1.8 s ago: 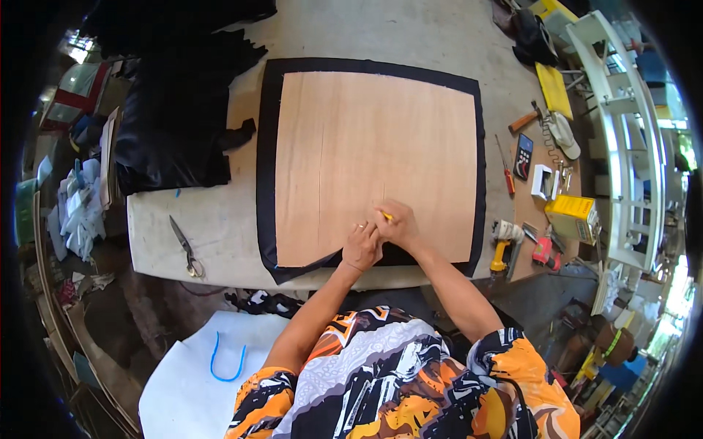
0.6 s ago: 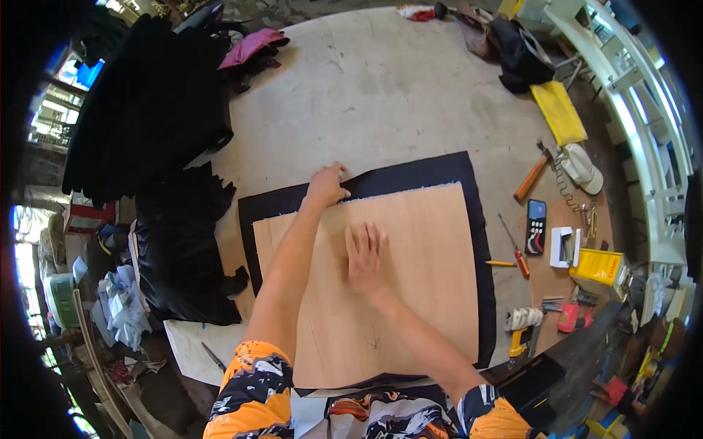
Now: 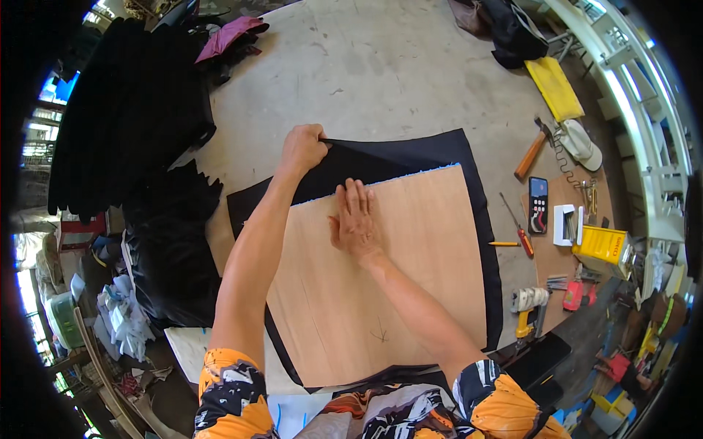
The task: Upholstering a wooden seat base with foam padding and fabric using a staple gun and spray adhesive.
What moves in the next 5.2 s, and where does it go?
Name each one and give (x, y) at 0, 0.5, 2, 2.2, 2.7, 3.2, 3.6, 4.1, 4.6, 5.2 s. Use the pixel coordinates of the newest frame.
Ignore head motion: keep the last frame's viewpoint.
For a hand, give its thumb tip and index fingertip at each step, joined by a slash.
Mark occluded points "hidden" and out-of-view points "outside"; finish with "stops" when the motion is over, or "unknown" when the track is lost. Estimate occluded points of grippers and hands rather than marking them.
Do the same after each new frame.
plywood seat base with foam and black fabric: (373, 269) (368, 293) (362, 291) (375, 286) (381, 284) (380, 283) (378, 282) (385, 289) (377, 284) (370, 291)
yellow pneumatic staple gun: (528, 309) (528, 309) (479, 262) (541, 272) (535, 290) (535, 290) (535, 290) (535, 290) (535, 290) (538, 282)
yellow pencil: (504, 244) (504, 244) (504, 244) (504, 244) (502, 240) (515, 221) stops
left hand: (322, 147)/(320, 144) (353, 230)/(355, 224) (363, 231)/(366, 233) (359, 228)/(361, 228) (433, 278)/(430, 265) (444, 276)/(439, 270) (448, 265)/(442, 266) (457, 274)/(451, 272) (436, 262)/(428, 266) (447, 260)/(440, 266)
right hand: (334, 214)/(342, 185) (409, 223)/(424, 201) (467, 263)/(472, 270) (530, 280)/(537, 281) (479, 243)/(492, 231) (477, 249)/(483, 241) (475, 240)/(472, 238) (465, 261)/(467, 260) (455, 274)/(456, 271) (519, 286)/(530, 270)

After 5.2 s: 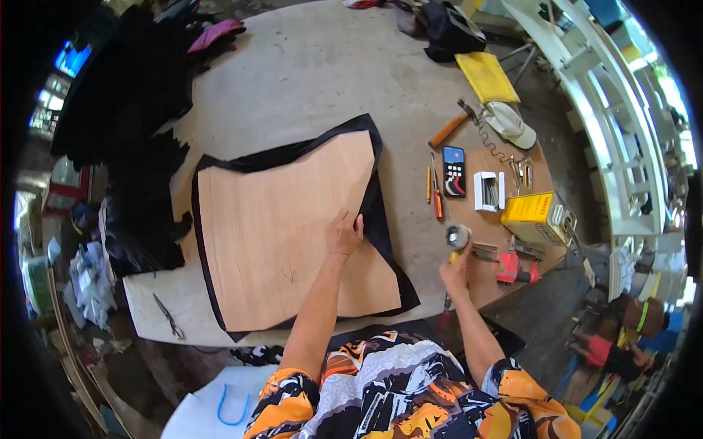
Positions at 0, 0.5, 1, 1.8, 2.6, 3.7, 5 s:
plywood seat base with foam and black fabric: (288, 236) (293, 236) (287, 236) (274, 240) (290, 238) (276, 245) (294, 232)
yellow pneumatic staple gun: (457, 244) (390, 221) (437, 240) (383, 265) (429, 245) (190, 250) (440, 263)
left hand: (358, 214)/(353, 220) (361, 218)/(357, 219) (211, 252)/(205, 251) (194, 249)/(193, 254) (231, 244)/(231, 242) (248, 242)/(243, 242) (215, 264)/(203, 260)
right hand: (441, 253)/(454, 238) (393, 234)/(390, 223) (445, 248)/(453, 239) (217, 257)/(211, 234) (442, 258)/(457, 240) (229, 243)/(234, 231) (439, 277)/(452, 262)

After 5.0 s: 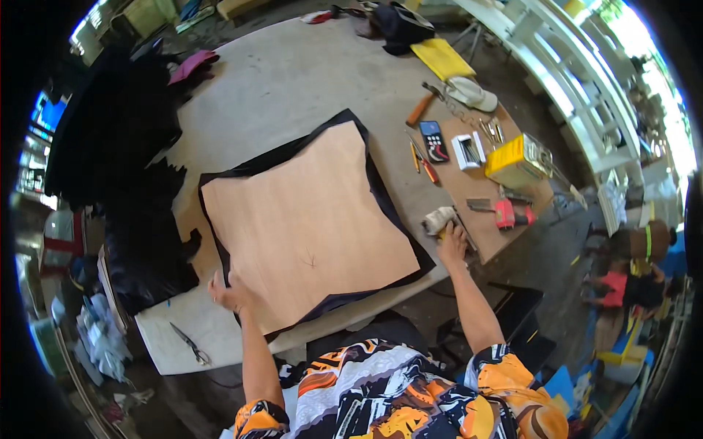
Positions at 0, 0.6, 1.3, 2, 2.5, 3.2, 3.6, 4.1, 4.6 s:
plywood seat base with foam and black fabric: (302, 228) (310, 250) (360, 319) (378, 291) (362, 269) (402, 298) (403, 291) (381, 274) (365, 280)
yellow pneumatic staple gun: (443, 224) (463, 243) stops
left hand: (230, 276)/(217, 274) (225, 292)/(236, 289) (251, 392)/(250, 384) (438, 153)/(418, 164) (399, 115)/(394, 140) (459, 179)/(434, 201) (444, 168)/(427, 171) (413, 142)/(405, 160) (413, 148)/(418, 173)
right hand: (445, 242)/(453, 225) (437, 243)/(436, 249) (495, 219)/(494, 189) (497, 151)/(486, 137) (439, 207)/(421, 194) (458, 166)/(441, 156) (457, 158)/(451, 163) (431, 114)/(427, 118) (431, 246)/(424, 231)

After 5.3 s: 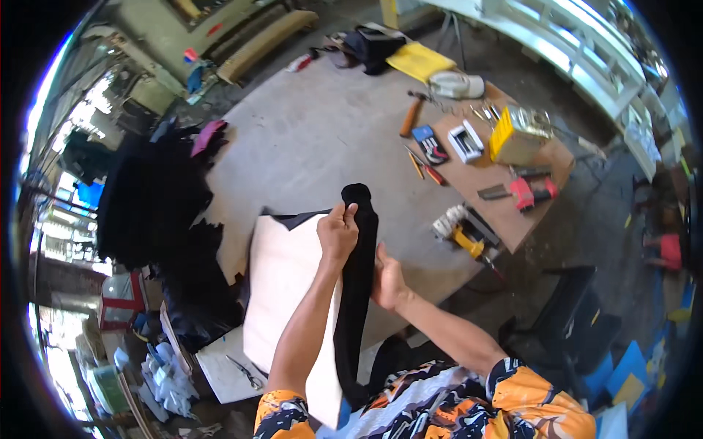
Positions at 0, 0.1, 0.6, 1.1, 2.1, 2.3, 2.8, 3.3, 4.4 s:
plywood seat base with foam and black fabric: (308, 302) (312, 299) (313, 293) (311, 288) (311, 289) (314, 294) (317, 298) (270, 300) (314, 290)
yellow pneumatic staple gun: (460, 230) (460, 230) (457, 226) (405, 244) (428, 256) (440, 235) (432, 248) stops
left hand: (353, 205)/(350, 220) (372, 220)/(366, 231) (382, 234)/(379, 236) (387, 234)/(383, 238) (390, 232)/(383, 239) (393, 234)/(384, 238) (378, 279)/(375, 280) (254, 229)/(259, 245) (373, 253)/(367, 262)
right hand: (382, 245)/(352, 256) (394, 252)/(367, 264) (461, 253)/(464, 232) (411, 265)/(414, 254) (434, 269)/(437, 260) (446, 249)/(454, 234) (391, 288)/(382, 297) (306, 299)/(287, 274) (404, 263)/(409, 254)

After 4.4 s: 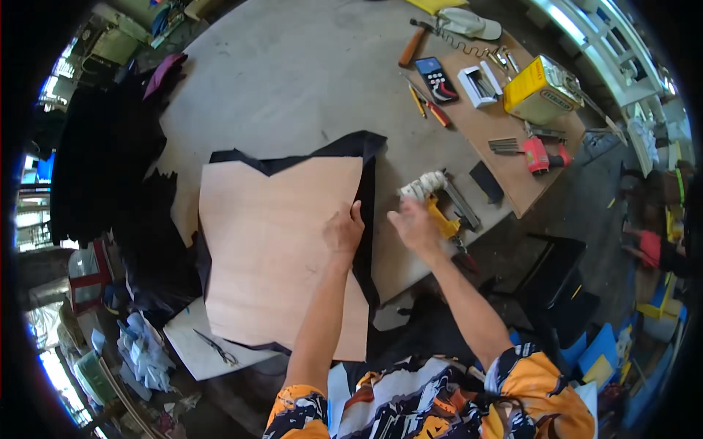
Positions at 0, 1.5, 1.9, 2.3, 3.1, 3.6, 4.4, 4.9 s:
plywood seat base with foam and black fabric: (286, 250) (283, 251) (286, 250) (285, 250) (284, 253) (288, 258) (267, 316) (218, 300)
yellow pneumatic staple gun: (434, 201) (388, 208) (391, 227) (384, 241) (423, 240) (447, 193) stops
left hand: (359, 204)/(351, 215) (358, 202)/(350, 213) (360, 203)/(350, 213) (360, 203)/(350, 212) (364, 202)/(349, 209) (308, 328)/(302, 329) (314, 353)/(345, 335) (263, 369)/(288, 350)
right hand: (397, 218)/(402, 206) (389, 223)/(387, 204) (393, 244)/(389, 228) (387, 255)/(386, 244) (426, 255)/(429, 247) (384, 306)/(377, 279) (404, 386)/(414, 388) outside

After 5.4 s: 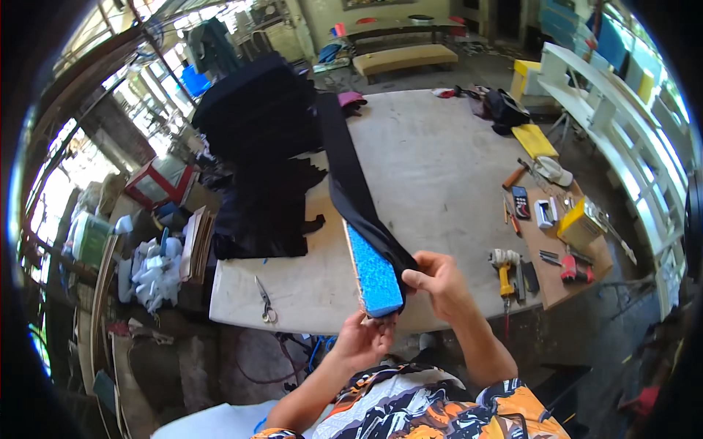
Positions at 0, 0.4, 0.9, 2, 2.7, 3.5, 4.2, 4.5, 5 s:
plywood seat base with foam and black fabric: (360, 214) (366, 216) (342, 230) (330, 223) (412, 232) (390, 259) (390, 269) stops
yellow pneumatic staple gun: (505, 271) (505, 271) (505, 271) (505, 271) (505, 271) (508, 263) (466, 325) (465, 325) (458, 314)
left hand: (362, 302)/(391, 312) (343, 285)/(357, 284) (306, 294)/(318, 293) (333, 299)/(344, 311) (432, 290)/(429, 295) (427, 315)/(423, 318) stops
right hand: (401, 283)/(398, 278) (371, 340)/(365, 335) (365, 365)/(345, 357) (345, 323)/(325, 281) (447, 284)/(435, 278) (504, 284)/(512, 271) (478, 327)/(469, 322) (479, 327)/(469, 323) (471, 321)/(461, 316)

